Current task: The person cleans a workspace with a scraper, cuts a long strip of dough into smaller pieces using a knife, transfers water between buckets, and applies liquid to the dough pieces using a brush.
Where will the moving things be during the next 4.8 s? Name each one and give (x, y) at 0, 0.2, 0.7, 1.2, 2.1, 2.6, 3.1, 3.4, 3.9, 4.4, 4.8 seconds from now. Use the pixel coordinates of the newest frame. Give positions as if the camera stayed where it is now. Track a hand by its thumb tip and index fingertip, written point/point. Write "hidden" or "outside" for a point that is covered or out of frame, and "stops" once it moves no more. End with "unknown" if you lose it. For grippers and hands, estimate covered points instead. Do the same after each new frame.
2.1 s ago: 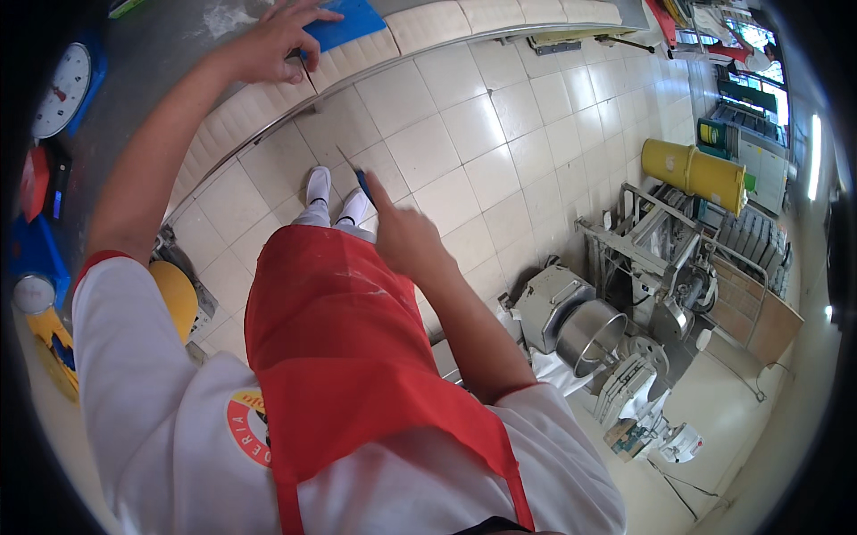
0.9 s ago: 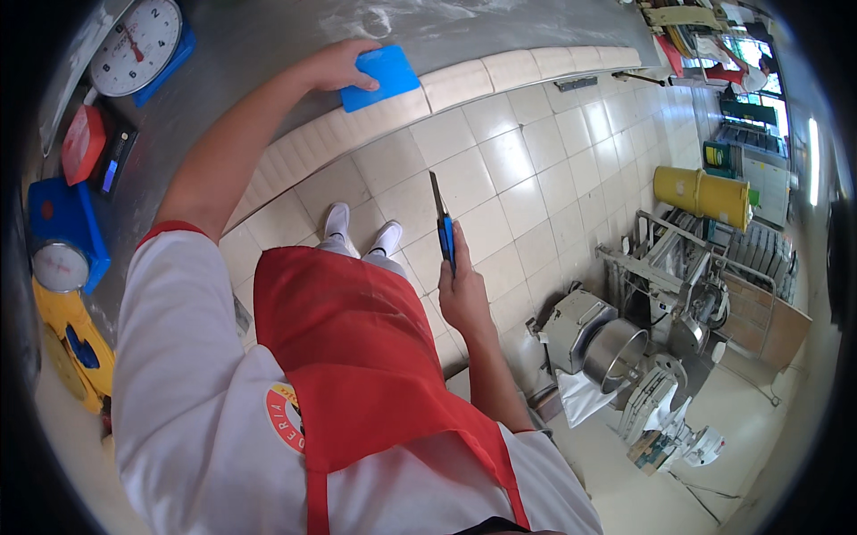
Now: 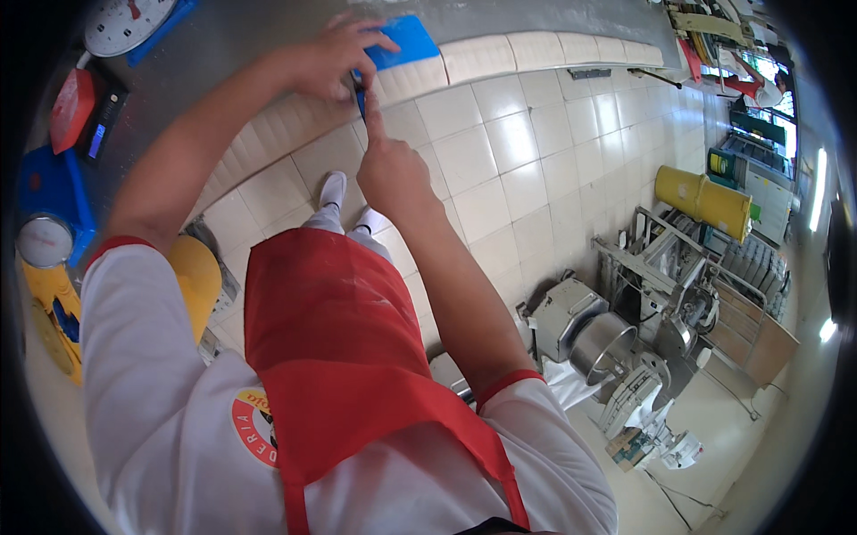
blue plastic dough scraper: (399, 43) (397, 44) (390, 30) (309, 76) (311, 80) (304, 80) (302, 67) (220, 115) (237, 116) (237, 121) (235, 123)
blue utility knife: (360, 98) (388, 163) (473, 238) (462, 269) (280, 140) (324, 222) (424, 288) (436, 310) (331, 298) (209, 187) (209, 187)
left hand: (337, 93)/(356, 84) (340, 96)/(357, 82) (376, 42)/(372, 8) (303, 88)/(321, 49) (306, 88)/(315, 47) (262, 136)/(269, 121) (284, 81)/(290, 40) (215, 124)/(231, 88) (234, 125)/(243, 90) (237, 126)/(237, 88) (230, 131)/(235, 87)
right hand: (378, 162)/(382, 96) (407, 216)/(406, 156) (471, 268)/(489, 233) (456, 296)/(478, 266) (301, 199)/(299, 132) (342, 267)/(337, 210) (420, 316)/(440, 284) (431, 333)/(450, 306) (329, 329)/(344, 292) (230, 239)/(222, 181) (230, 241)/(222, 180)

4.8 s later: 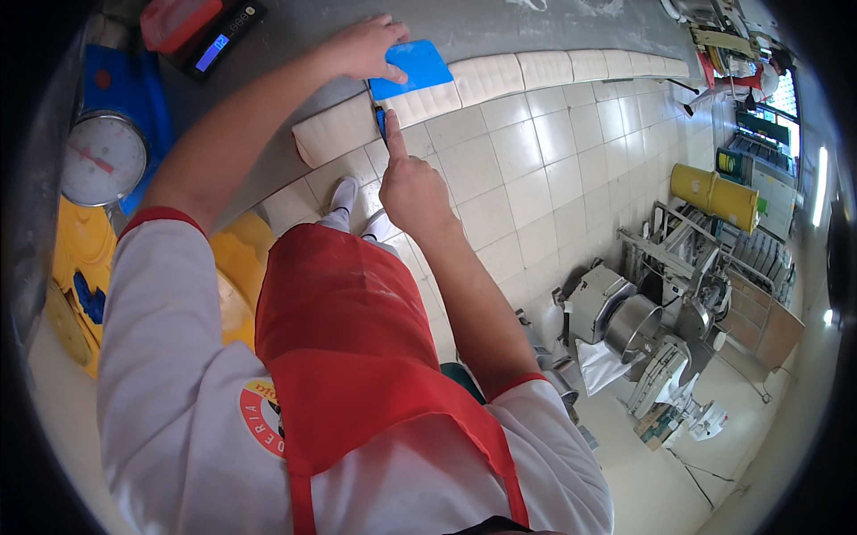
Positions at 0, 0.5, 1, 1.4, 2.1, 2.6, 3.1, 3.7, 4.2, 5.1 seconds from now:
blue plastic dough scraper: (410, 70) (412, 72) (415, 73) (411, 62) (332, 100) (330, 99) (328, 100) (222, 123) stops
blue utility knife: (380, 120) (379, 123) (434, 264) (499, 300) (472, 344) (460, 347) (468, 339) (478, 266) (491, 259) (334, 114)
short section of rolled dough: hidden (338, 137) (338, 137) (338, 137) (338, 137) (338, 137) (338, 137) (352, 125) (298, 127) (318, 115)
left hand: (396, 76)/(402, 39) (377, 88)/(403, 61) (368, 113)/(382, 96) (391, 68)/(388, 32) (330, 104)/(342, 73) (329, 102)/(342, 72) (328, 104)/(340, 73) (344, 143)/(321, 91) (323, 145)/(290, 106) (315, 108)/(311, 84)
right hand: (395, 178)/(399, 116) (396, 177)/(398, 119) (451, 296)/(449, 252) (491, 323)/(511, 300) (466, 360)/(482, 341) (454, 364)/(472, 346) (462, 356)/(480, 337) (468, 291)/(472, 280) (484, 277)/(486, 269) (368, 169)/(351, 111)

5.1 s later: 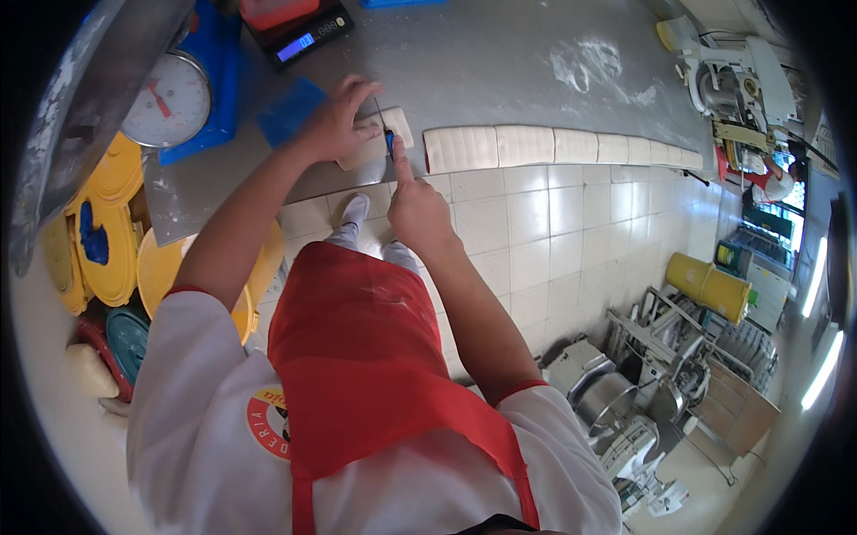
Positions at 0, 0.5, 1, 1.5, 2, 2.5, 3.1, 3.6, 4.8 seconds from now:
blue utility knife: (390, 140) (413, 224) (370, 146) (375, 175) (354, 161) (348, 165) (421, 293) (497, 337) (585, 101)
small dough end scrap: hidden hidden hidden hidden hidden (336, 154) (336, 147) (274, 133) hidden
left hand: (374, 129)/(377, 107) (371, 129)/(379, 117) (312, 115)/(324, 92) (353, 133)/(360, 124) (327, 120)/(348, 92) (333, 135)/(338, 128) (338, 140)/(335, 121) (256, 129)/(259, 119) (591, 107)/(584, 114)
right hand: (405, 198)/(405, 142) (429, 265)/(428, 216) (383, 198)/(386, 143) (392, 239)/(392, 181) (367, 217)/(372, 163) (363, 221)/(365, 165) (427, 328)/(434, 287) (483, 349)/(508, 335) (681, 177)/(693, 170)

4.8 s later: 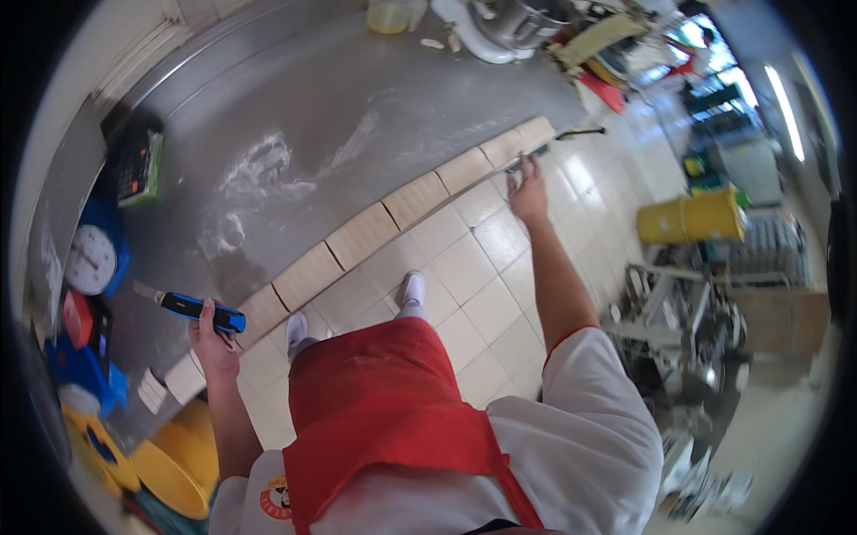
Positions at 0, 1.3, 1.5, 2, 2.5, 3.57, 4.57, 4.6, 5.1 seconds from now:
blue utility knife: (190, 306) (357, 509) (340, 508) (288, 533) outside outside outside outside outside
left hand: (202, 302)/(210, 306) (353, 500)/(361, 498) (335, 502)/(343, 498) (280, 528)/(283, 518) outside (338, 499)/(341, 485) (298, 483)/(299, 472) (313, 495)/(314, 485) outside
right hand: (504, 179)/(517, 154) (260, 368)/(228, 343) (260, 362)/(230, 339) (238, 490)/(224, 488) outside outside outside outside outside

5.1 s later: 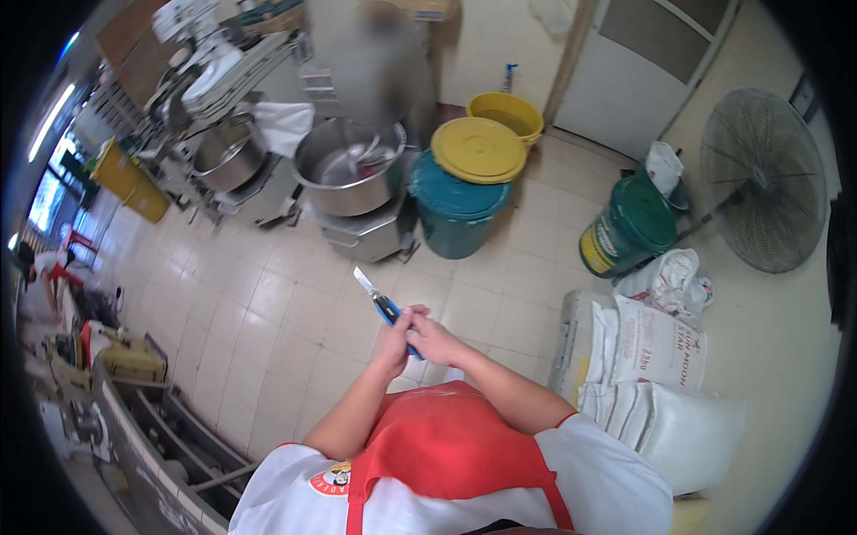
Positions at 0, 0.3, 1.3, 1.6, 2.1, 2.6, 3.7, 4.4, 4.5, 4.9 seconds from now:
blue utility knife: (387, 309) (338, 312) (466, 185) (477, 172) (476, 170) (473, 170) (473, 164) (497, 143) (501, 145) (520, 184)
yellow bucket lid: (478, 148) (478, 148) (475, 145) (481, 134) (482, 133) (482, 135) (483, 133) (497, 114) (497, 115) (488, 117)
left hand: (401, 310)/(420, 314) (347, 310)/(356, 313) (471, 193)/(464, 200) (482, 183)/(473, 187) (481, 182)/(468, 187) (479, 182)/(466, 188) (477, 178)/(465, 180) (502, 156)/(487, 153) (507, 155)/(492, 155) (527, 201)/(514, 204)
right hand: (406, 333)/(400, 324) (489, 260)/(487, 257) (522, 73)/(507, 70) (510, 73)/(507, 76) (509, 70)/(505, 71) (514, 73)/(506, 73) (597, 126)/(592, 122) (617, 136)/(619, 137) (613, 135)/(614, 136) (523, 146)/(512, 139)

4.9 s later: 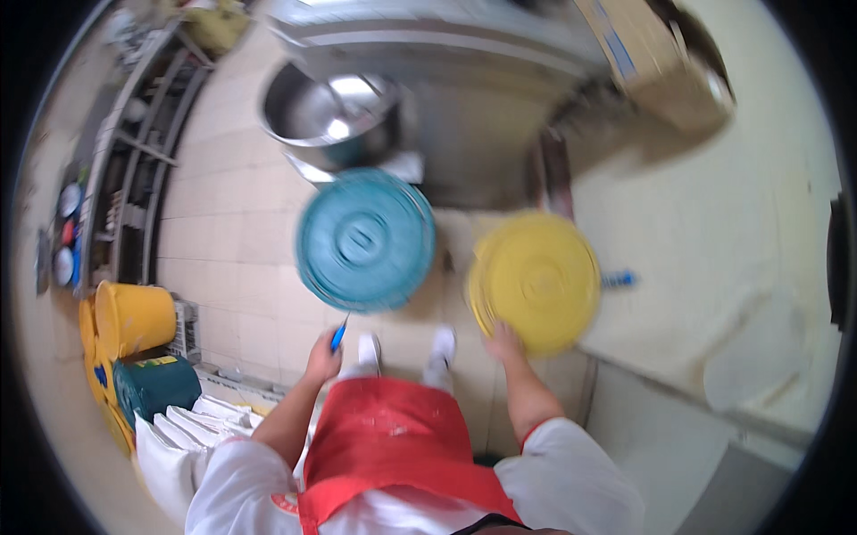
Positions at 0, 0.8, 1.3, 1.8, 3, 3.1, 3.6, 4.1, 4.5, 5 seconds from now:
blue utility knife: (337, 336) (160, 262) (148, 167) (152, 106) (167, 15) hidden hidden hidden hidden hidden
left hand: (338, 348)/(335, 330) (169, 261)/(177, 262) (144, 231)/(147, 232) (161, 111)/(163, 112) (194, 0)/(190, 1) outside outside outside outside outside
right hand: (487, 336)/(506, 315) (260, 230)/(269, 211) (115, 52)/(110, 47) (212, 2)/outside outside outside outside outside outside outside

